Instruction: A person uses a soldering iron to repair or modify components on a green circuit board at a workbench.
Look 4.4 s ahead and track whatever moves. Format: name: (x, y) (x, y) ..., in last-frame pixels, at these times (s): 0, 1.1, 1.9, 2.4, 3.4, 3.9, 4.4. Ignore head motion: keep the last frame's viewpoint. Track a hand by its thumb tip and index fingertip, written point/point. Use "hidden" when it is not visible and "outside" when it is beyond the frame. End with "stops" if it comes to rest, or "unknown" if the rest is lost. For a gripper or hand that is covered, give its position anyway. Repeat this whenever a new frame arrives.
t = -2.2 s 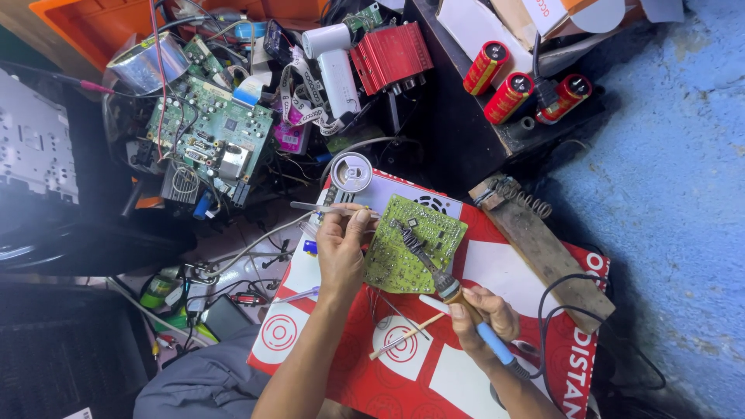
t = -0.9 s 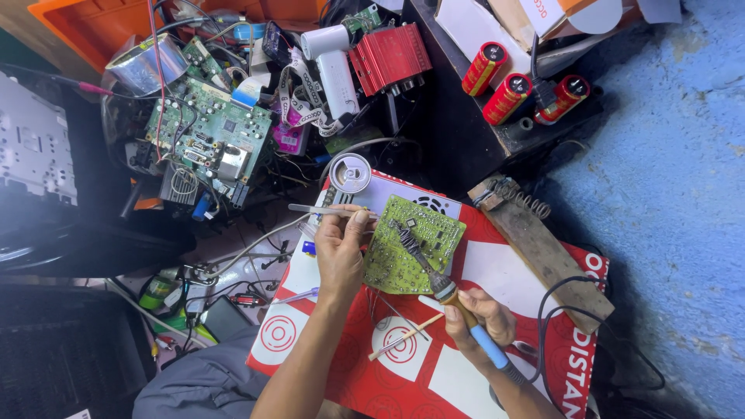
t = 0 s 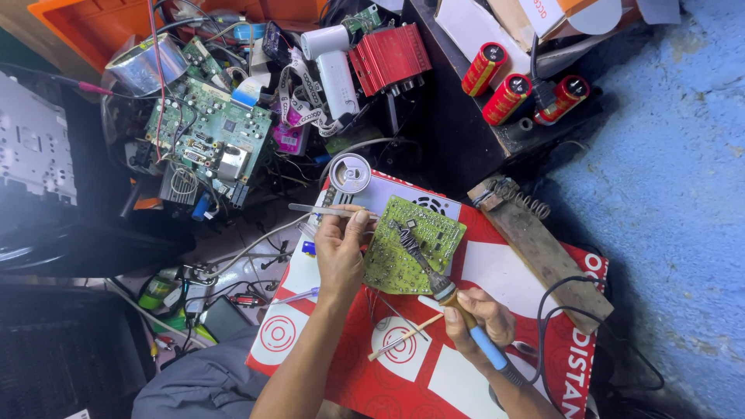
soldering iron with blue handle: (448, 296) (443, 297) (432, 301) stops
right hand: (448, 309)/(462, 308) (443, 315)/(452, 309) (428, 322)/(432, 316) (424, 318)/(437, 314) (429, 318)/(439, 314) (428, 319)/(432, 316) (421, 316)/(428, 314)

